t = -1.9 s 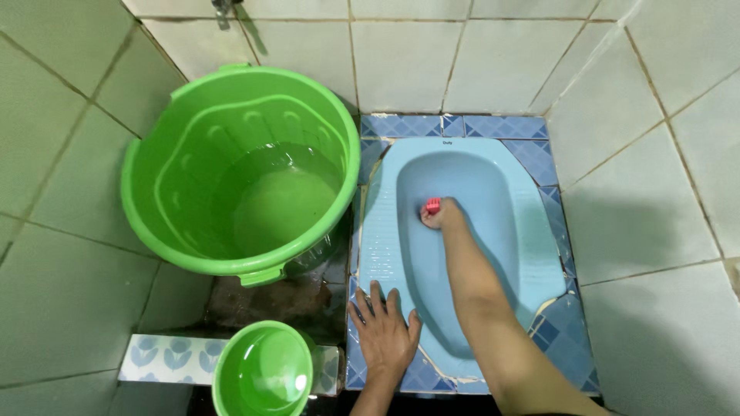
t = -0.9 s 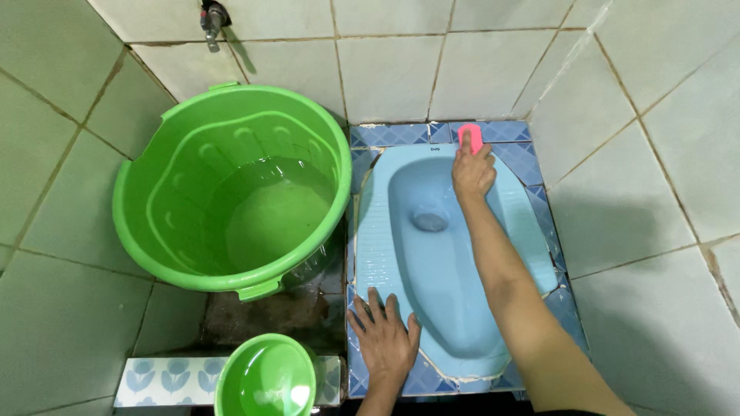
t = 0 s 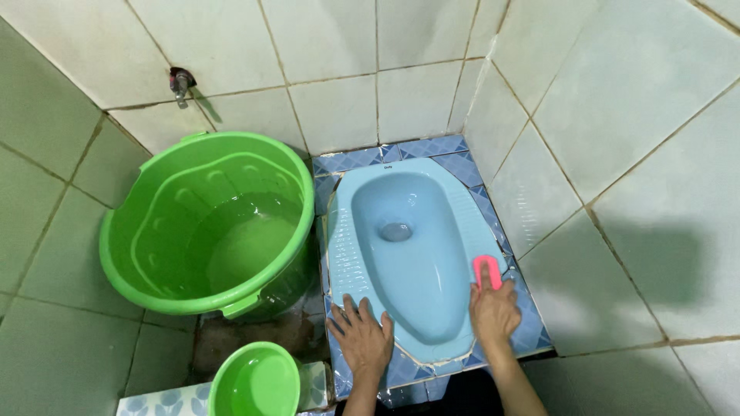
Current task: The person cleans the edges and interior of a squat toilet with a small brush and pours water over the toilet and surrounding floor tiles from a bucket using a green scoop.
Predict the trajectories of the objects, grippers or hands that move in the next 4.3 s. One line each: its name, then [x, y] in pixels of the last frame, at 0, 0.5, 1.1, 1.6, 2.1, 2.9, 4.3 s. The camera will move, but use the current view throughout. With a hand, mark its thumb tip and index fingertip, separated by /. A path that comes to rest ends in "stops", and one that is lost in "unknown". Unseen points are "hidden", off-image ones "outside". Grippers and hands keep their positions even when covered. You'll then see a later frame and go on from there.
small pink scrub brush: [487, 273] [475, 210] [484, 215] [481, 291] [462, 353] [424, 357] [335, 321]
left hand: [383, 315]/[360, 301] [385, 316]/[361, 301] [384, 322]/[360, 304] [383, 323]/[360, 301] [383, 330]/[360, 309] [374, 342]/[353, 314] [329, 415]/[320, 384]
right hand: [470, 287]/[481, 262] [463, 225]/[473, 202] [470, 227]/[482, 205] [471, 309]/[478, 281] [456, 371]/[463, 337] [414, 383]/[422, 346] [340, 342]/[329, 315]

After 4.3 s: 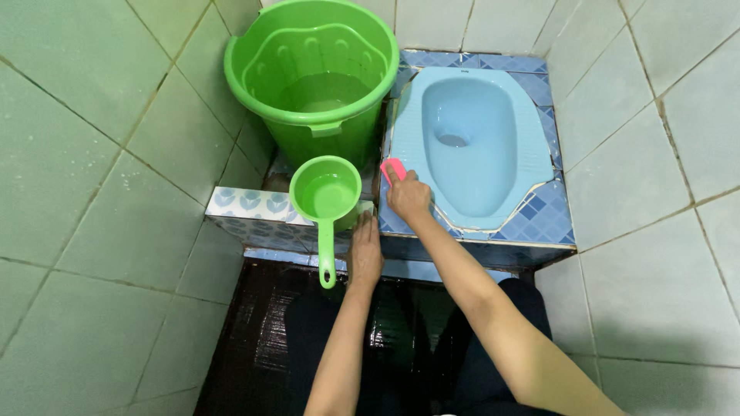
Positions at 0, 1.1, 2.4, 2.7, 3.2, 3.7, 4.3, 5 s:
small pink scrub brush: [393, 172] [427, 227] [442, 234] [521, 235] [537, 233] [559, 241] [515, 217] [553, 216]
left hand: [371, 244]/[371, 215] [372, 242]/[373, 213] [384, 241]/[377, 210] [398, 227]/[392, 200] [448, 221]/[421, 191] [449, 221]/[422, 192] [445, 223]/[418, 194] [400, 212]/[381, 192]
right hand: [392, 191]/[389, 167] [418, 247]/[424, 217] [441, 249]/[437, 226] [495, 241]/[534, 231] [506, 240]/[549, 226] [531, 252]/[570, 229] [500, 224]/[518, 206] [537, 229]/[557, 209]

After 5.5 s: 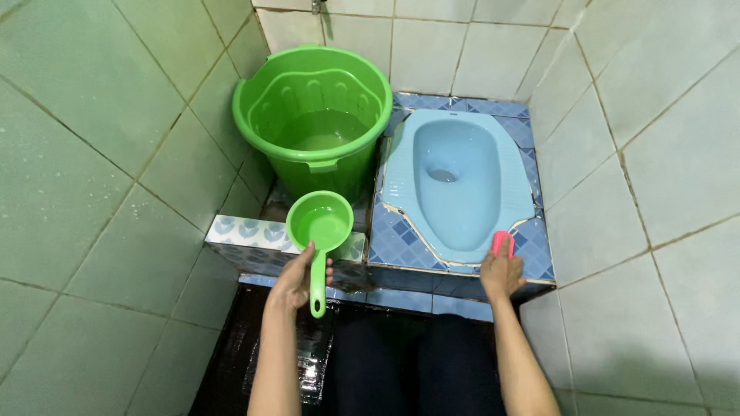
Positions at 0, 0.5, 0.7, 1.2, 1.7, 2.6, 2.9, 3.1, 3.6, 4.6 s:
small pink scrub brush: [502, 245] [448, 263] [440, 267] [490, 168] outside outside hidden hidden hidden hidden
green plastic water scoop: [319, 224] [346, 236] [343, 209] outside outside outside outside outside outside outside
left hand: [310, 243]/[325, 255] [353, 275]/[351, 289] [354, 266]/[349, 253] outside outside outside outside unknown
right hand: [491, 251]/[507, 235] [461, 248]/[433, 250] [456, 244]/[429, 244] [502, 62]/[464, 49] outside outside unknown

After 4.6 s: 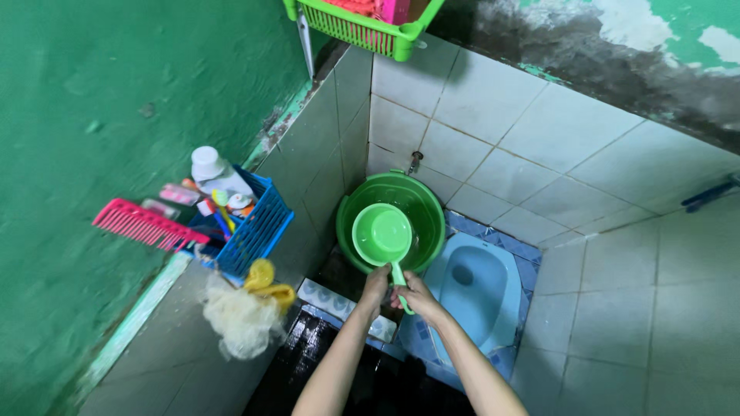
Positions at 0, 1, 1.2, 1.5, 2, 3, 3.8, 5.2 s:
green plastic water scoop: [382, 236] [377, 234] [386, 237] [423, 257] [458, 140] [567, 159] [638, 209] [735, 393]
left hand: [385, 265]/[396, 274] [342, 283]/[347, 283] [353, 272]/[358, 272] [386, 248]/[393, 249] [384, 186]/[385, 185] [406, 211]/[408, 211] [451, 226]/[451, 225] [480, 318]/[478, 311]
right hand: [395, 286]/[392, 279] [390, 247]/[395, 255] [408, 266]/[406, 265] [443, 297]/[444, 303] [473, 166]/[471, 169] [576, 184]/[572, 185] [641, 231]/[638, 232] outside

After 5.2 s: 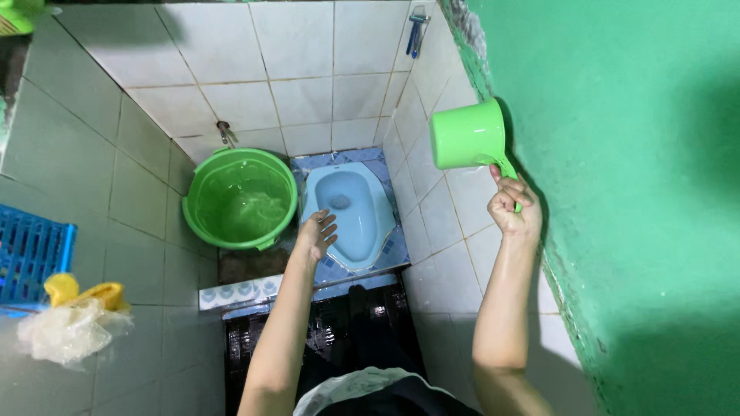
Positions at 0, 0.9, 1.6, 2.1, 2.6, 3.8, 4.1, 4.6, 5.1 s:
green plastic water scoop: [469, 136] [531, 273] [447, 334] [329, 256] [258, 208] [217, 191] [101, 85] outside outside
left hand: [323, 210]/[328, 208] [506, 268]/[508, 266] [392, 290]/[398, 287] [312, 244]/[317, 249] [225, 260]/[228, 263] [193, 248]/[190, 248] [102, 150]/[74, 134] [7, 94]/outside [3, 169]/outside
right hand: [518, 173]/[495, 165] [592, 341]/[561, 325] [464, 408]/[463, 380] [348, 337]/[350, 313] [291, 249]/[290, 237] [239, 189]/[249, 195] [146, 92]/[146, 92] [27, 29]/[34, 30] [26, 85]/[33, 76]

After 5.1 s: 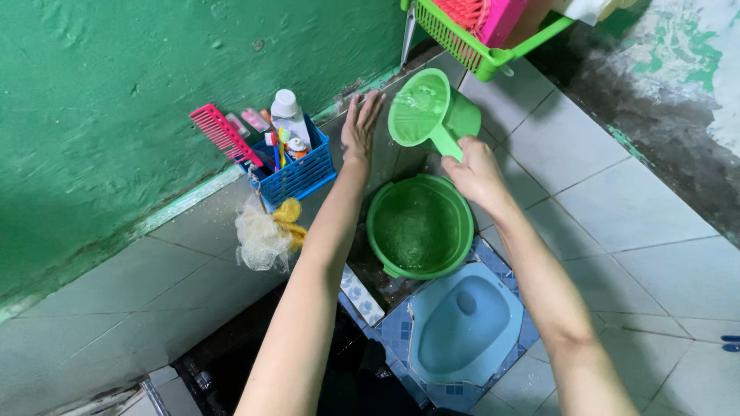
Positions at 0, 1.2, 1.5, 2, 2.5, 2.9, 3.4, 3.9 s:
green plastic water scoop: [431, 111] [290, 106] [310, 189] [228, 244] [170, 287] [119, 303] [150, 338] [49, 340]
left hand: [357, 133]/[381, 103] [276, 161]/[279, 148] [246, 211]/[249, 182] [207, 222]/[214, 197] [192, 239]/[191, 215] [178, 245]/[180, 222] [132, 281]/[138, 254] [71, 310]/[73, 284]
right hand: [446, 154]/[456, 153] [325, 194]/[342, 180] [352, 238]/[356, 239] [245, 319]/[263, 299] [190, 342]/[201, 335] [127, 375]/[157, 360] [175, 395]/[186, 388] [78, 415]/[101, 399]

